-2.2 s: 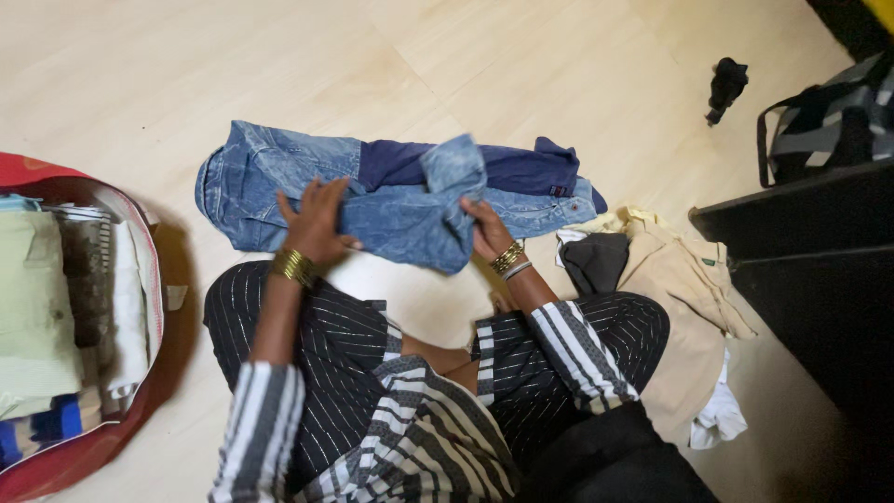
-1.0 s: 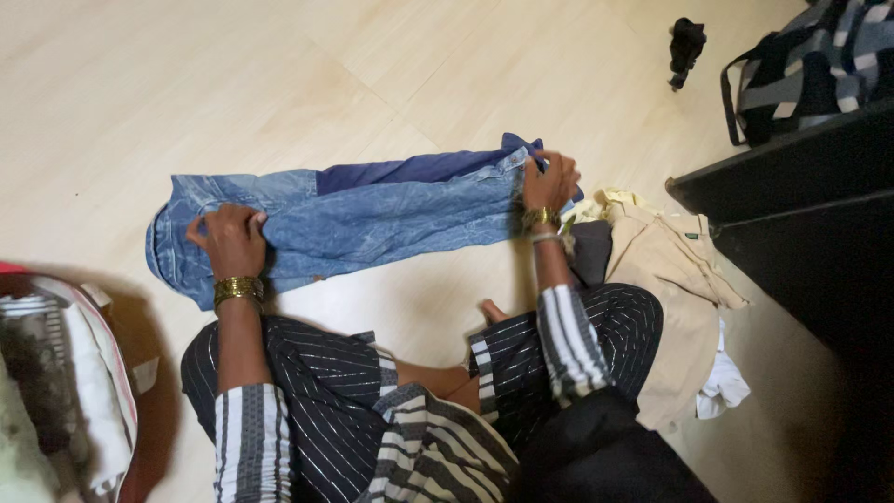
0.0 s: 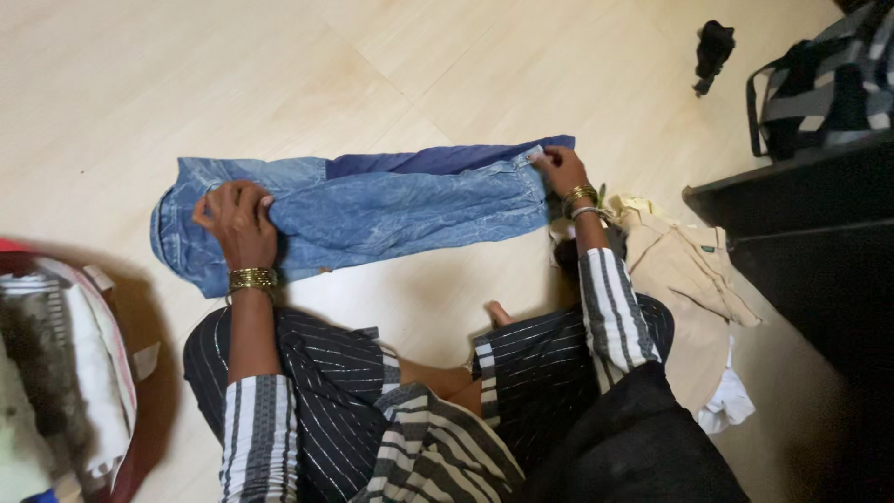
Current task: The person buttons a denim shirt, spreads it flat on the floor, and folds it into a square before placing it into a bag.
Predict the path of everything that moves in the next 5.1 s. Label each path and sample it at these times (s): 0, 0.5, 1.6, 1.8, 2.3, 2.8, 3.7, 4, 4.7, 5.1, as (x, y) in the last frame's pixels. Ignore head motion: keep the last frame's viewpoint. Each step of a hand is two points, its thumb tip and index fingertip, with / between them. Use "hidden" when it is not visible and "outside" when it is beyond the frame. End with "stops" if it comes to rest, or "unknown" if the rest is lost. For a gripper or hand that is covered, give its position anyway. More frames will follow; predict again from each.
blue denim shirt: (366, 217) (370, 203) (384, 207) stops
left hand: (267, 194)/(267, 198) (274, 194)/(268, 184) (383, 209)/(348, 167) (363, 199)/(320, 167) (350, 187)/(310, 156) (409, 195)/(395, 158) (290, 181)/(242, 153) stops
right hand: (532, 158)/(548, 149) (571, 138)/(580, 141) (387, 206)/(385, 169) (429, 187)/(442, 151) (505, 181)/(533, 156) (416, 192)/(414, 158) (516, 180)/(545, 156) stops

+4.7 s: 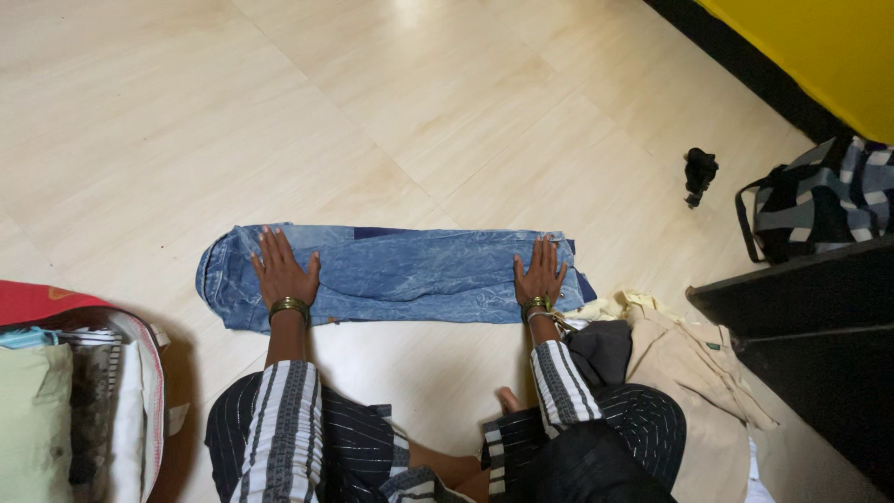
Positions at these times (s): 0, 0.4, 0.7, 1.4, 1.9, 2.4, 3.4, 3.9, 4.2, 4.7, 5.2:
blue denim shirt: (391, 275) (391, 275) (391, 275) (391, 275) (391, 275) (391, 275) (391, 275) (391, 275) (383, 284) (371, 285) (334, 285)
left hand: (315, 252)/(276, 229) (315, 252)/(275, 229) (314, 252)/(274, 229) (315, 255)/(276, 234) (333, 266)/(301, 239) (408, 309)/(394, 268) (405, 307)/(387, 266) (402, 309)/(384, 268) (401, 309)/(383, 268) (396, 300)/(380, 266) (333, 275)/(374, 267)
right hand: (517, 257)/(539, 237) (516, 257)/(539, 236) (517, 256)/(538, 235) (517, 253)/(537, 231) (518, 266)/(537, 244) (437, 287)/(449, 255) (493, 257)/(512, 231) (527, 256)/(578, 248) (529, 260)/(566, 252) (500, 228)/(531, 214) (349, 295)/(353, 260)

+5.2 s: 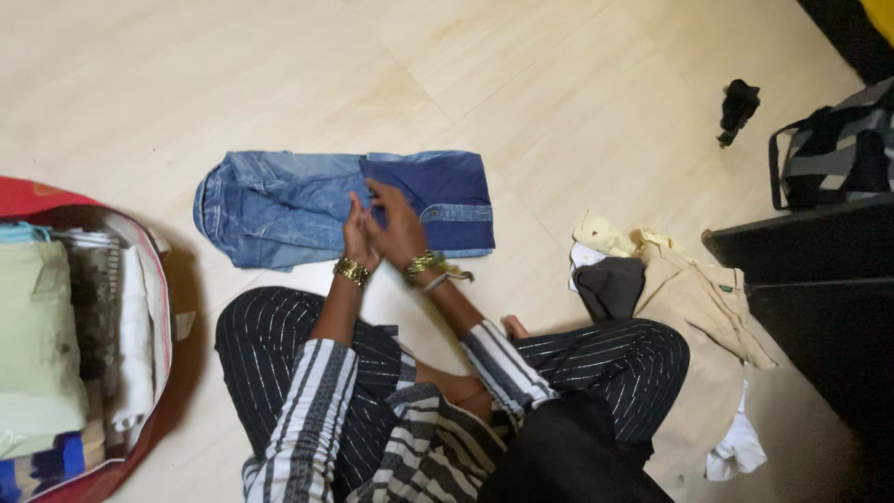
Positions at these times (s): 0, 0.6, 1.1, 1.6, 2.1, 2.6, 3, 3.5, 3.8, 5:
left hand: (347, 197)/(387, 192) (405, 212)/(396, 179) (386, 204)/(367, 180) (380, 245)/(398, 221) (358, 194)/(351, 195) (345, 148)/(334, 143) (437, 207)/(420, 168) (425, 204)/(395, 169) (425, 209)/(397, 174) (414, 215)/(392, 177)
right hand: (365, 218)/(369, 182) (422, 187)/(426, 169) (439, 185)/(450, 157) (437, 185)/(446, 157) (436, 185)/(445, 157) (435, 185)/(445, 158) (436, 185)/(446, 156) (481, 205)/(501, 186) (461, 206)/(477, 179) (444, 169)/(462, 143)

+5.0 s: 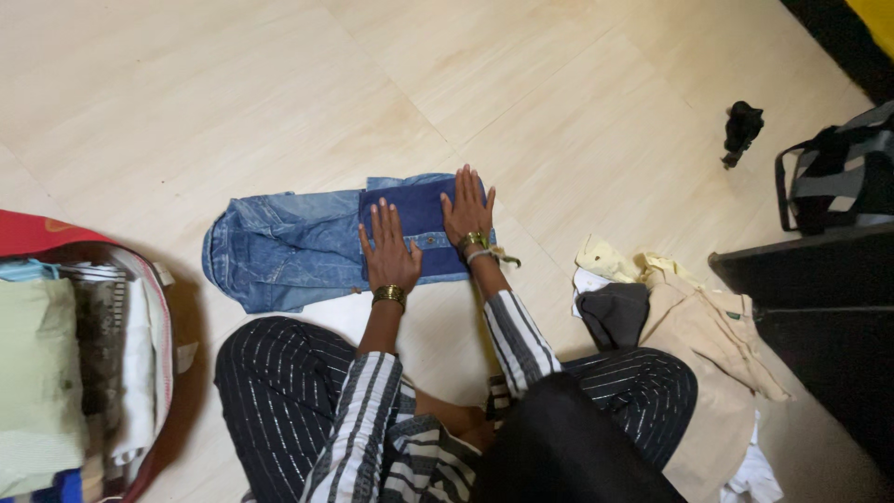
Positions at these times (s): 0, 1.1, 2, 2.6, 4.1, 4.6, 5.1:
blue denim shirt: (349, 240) (349, 240) (349, 240) (349, 240) (405, 258) (423, 315) (438, 284)
left hand: (412, 242)/(390, 206) (412, 244)/(391, 208) (411, 243)/(393, 208) (425, 266)/(412, 229) (346, 243)/(361, 257) (329, 241)/(363, 238) (409, 275)/(384, 253)
right hand: (443, 195)/(461, 170) (407, 203)/(409, 175) (434, 204)/(443, 174) (486, 231)/(506, 211) (379, 289)/(379, 244) (478, 263)/(468, 226) (502, 268)/(500, 270)

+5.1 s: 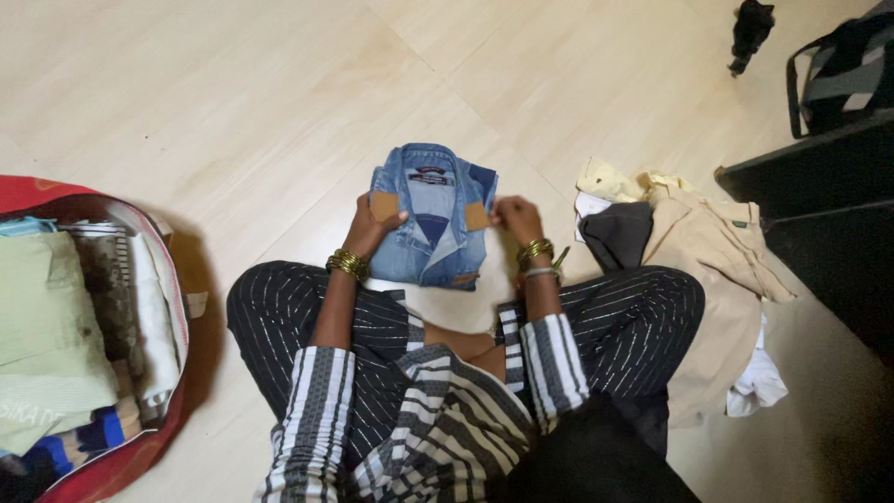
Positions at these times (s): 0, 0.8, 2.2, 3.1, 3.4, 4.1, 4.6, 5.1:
blue denim shirt: (430, 218) (438, 195) (439, 181) (435, 183) (438, 183) (434, 187) (432, 184) (427, 182)
left hand: (404, 213)/(376, 194) (405, 174)/(389, 162) (436, 209)/(448, 194) (436, 204)/(412, 161) (446, 200)/(468, 122) (420, 165)/(404, 166) (408, 176)/(396, 157) (412, 205)/(407, 190)
right hand: (499, 203)/(496, 205) (475, 213)/(491, 195) (444, 227)/(462, 205) (449, 220)/(465, 191) (450, 215)/(473, 190) (434, 205)/(447, 189) (433, 196)/(447, 181) (421, 195)/(433, 180)

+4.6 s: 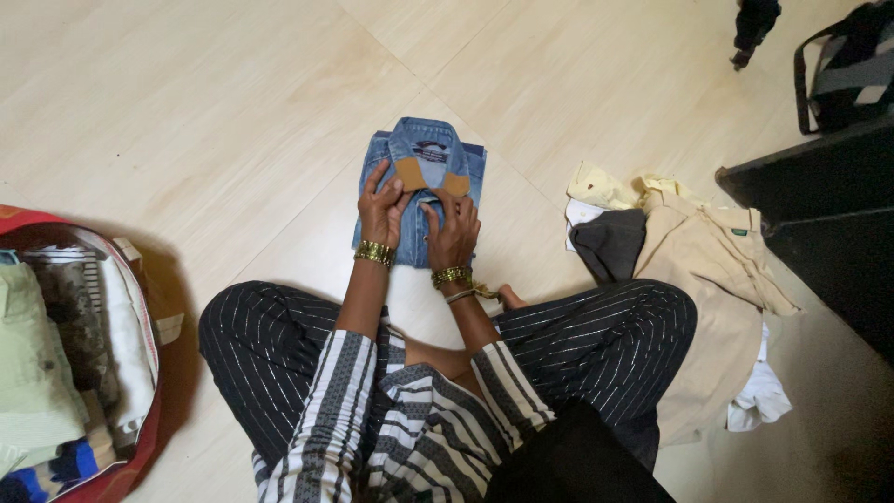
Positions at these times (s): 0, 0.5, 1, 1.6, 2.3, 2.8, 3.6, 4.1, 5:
left hand: (399, 184)/(387, 165) (402, 213)/(397, 199) (420, 221)/(407, 195) (425, 221)/(441, 188) (429, 212)/(421, 178) stops
right hand: (422, 205)/(436, 189) (411, 204)/(423, 188) (422, 202)/(446, 166) (442, 203)/(452, 179) (442, 213)/(455, 185) (445, 196)/(453, 161) (442, 202)/(454, 170) (438, 184)/(449, 149) (449, 205)/(434, 168)

